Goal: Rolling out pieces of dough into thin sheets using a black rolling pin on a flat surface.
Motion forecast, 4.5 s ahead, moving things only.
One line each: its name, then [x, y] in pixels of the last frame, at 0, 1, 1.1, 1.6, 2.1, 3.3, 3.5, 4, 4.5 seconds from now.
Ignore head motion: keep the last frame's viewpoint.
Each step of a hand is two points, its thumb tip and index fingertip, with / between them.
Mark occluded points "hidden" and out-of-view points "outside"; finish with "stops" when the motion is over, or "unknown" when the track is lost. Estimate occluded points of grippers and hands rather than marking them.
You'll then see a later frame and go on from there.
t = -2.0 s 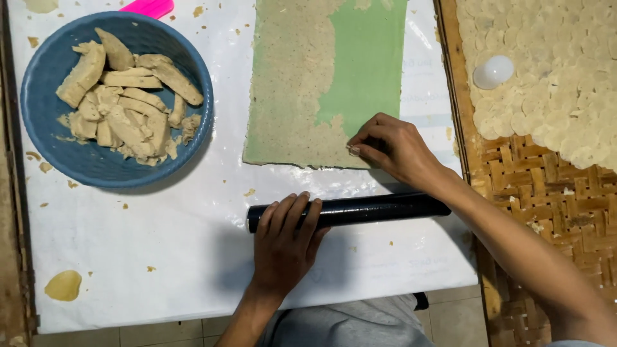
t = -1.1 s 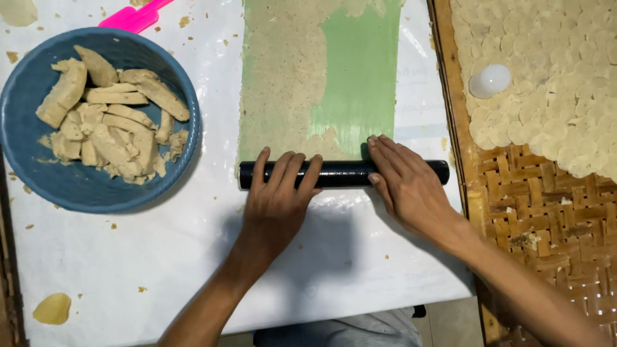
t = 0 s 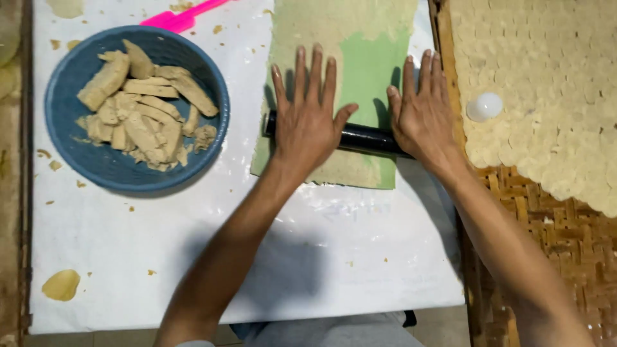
black rolling pin: [359, 139] [367, 123] [366, 123] [367, 129] [365, 131] [373, 142] [374, 144] [371, 151] [365, 151]
small crumbly dough lump: [204, 136] [190, 128] [183, 126] [163, 119] [167, 118] hidden hidden hidden hidden
left hand: [357, 104]/[330, 58] [344, 130]/[336, 96] [344, 132]/[337, 98] [343, 135]/[345, 104] [347, 130]/[338, 99] [348, 141]/[344, 113] [348, 145]/[344, 118] [373, 164]/[375, 134] [369, 165]/[381, 137]
right hand: [391, 90]/[412, 59] [191, 125]/[202, 120] [187, 119]/[196, 120] [189, 114]/[176, 113] [174, 123]/[175, 117] [409, 186]/[402, 179] [404, 190]/[395, 184] [403, 193]/[395, 187] [414, 195]/[406, 185]

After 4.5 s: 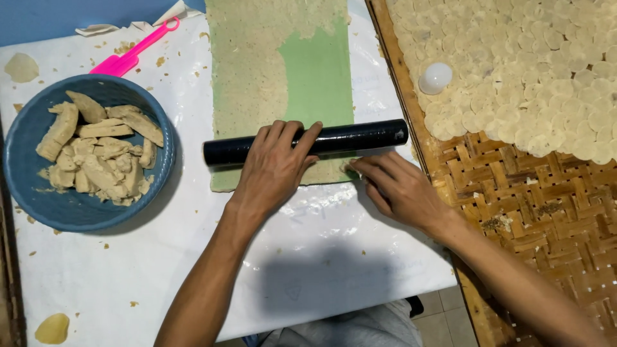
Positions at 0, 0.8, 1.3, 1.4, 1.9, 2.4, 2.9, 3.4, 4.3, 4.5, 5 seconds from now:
black rolling pin: [306, 143] [297, 167] [296, 141] [295, 134] [303, 131] [305, 167] [307, 177] [313, 205] [309, 185] [314, 197] [321, 204]
left hand: [314, 156]/[317, 125] [316, 175]/[314, 139] [318, 125]/[300, 96] [316, 127]/[301, 102] [303, 145]/[299, 116] [305, 178]/[308, 150] [307, 191]/[317, 165] [318, 227]/[313, 199] [317, 213]/[319, 179] [330, 248]/[328, 218] [328, 213]/[325, 186]
right hand: [366, 177]/[356, 168] [351, 154]/[357, 119] [359, 98]/[366, 77] [362, 81]/[367, 70] [360, 172]/[353, 166] [379, 153]/[375, 138] [355, 178]/[362, 136] [375, 223]/[374, 195] [353, 169]/[353, 124] [366, 207]/[374, 167] [378, 185]/[372, 171]

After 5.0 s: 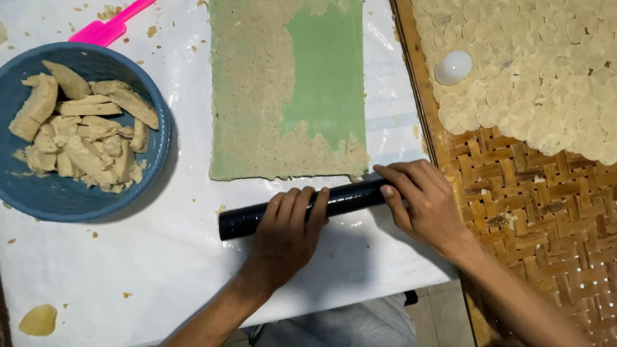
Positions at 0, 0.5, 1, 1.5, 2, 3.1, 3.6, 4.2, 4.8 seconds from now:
black rolling pin: [322, 202] [313, 181] [305, 145] [312, 134] [312, 123] [312, 118] [312, 128] [310, 128] [310, 156]
left hand: [330, 213]/[328, 185] [320, 189]/[309, 153] [314, 106]/[291, 65] [318, 132]/[314, 112] [317, 107]/[315, 100] [313, 98]/[311, 90] [316, 117]/[314, 110] [311, 141]/[312, 109] [323, 156]/[306, 118]
right hand: [382, 184]/[376, 169] [360, 169]/[360, 134] [358, 88]/[370, 51] [381, 115]/[380, 104] [359, 174]/[374, 162] [349, 144]/[347, 141] [350, 151]/[346, 148] [378, 155]/[365, 149] [363, 154]/[367, 116]

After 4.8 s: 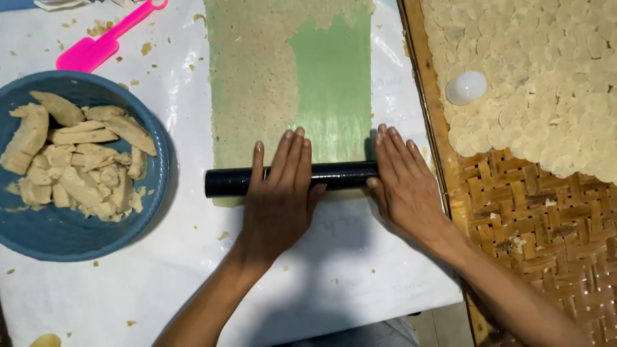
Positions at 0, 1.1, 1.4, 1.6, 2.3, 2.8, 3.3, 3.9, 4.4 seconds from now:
black rolling pin: [313, 177] [304, 111] [320, 96] [315, 96] [304, 176] [298, 120] [308, 112] [263, 78] [194, 128]
left hand: [327, 180]/[309, 139] [310, 50]/[293, 24] [310, 127]/[312, 92] [307, 108]/[325, 75] [307, 186]/[303, 151] [304, 70]/[273, 28] [306, 131]/[301, 95] [249, 172]/[242, 145] [174, 173]/[222, 154]
right hand: [368, 173]/[373, 134] [377, 24]/outside [438, 33]/[425, 20] [382, 132]/[386, 107] [378, 179]/[376, 144] [377, 73]/[393, 47] [396, 184]/[390, 159] [388, 190]/[392, 162] [384, 161]/[391, 157]

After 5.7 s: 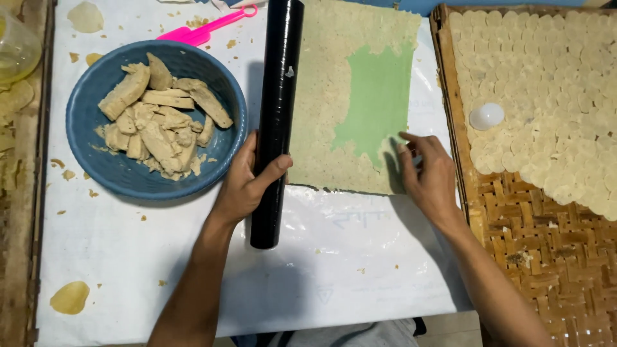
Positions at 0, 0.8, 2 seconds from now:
black rolling pin: [277, 120] [276, 116] [281, 108]
light green board with rolled dough: [342, 96] [339, 88] [362, 144]
left hand: [289, 158]/[282, 148] [286, 167]/[278, 151] [276, 145]/[285, 141]
right hand: [402, 147]/[400, 136] [429, 103]/[417, 120] [198, 78]/[202, 69]

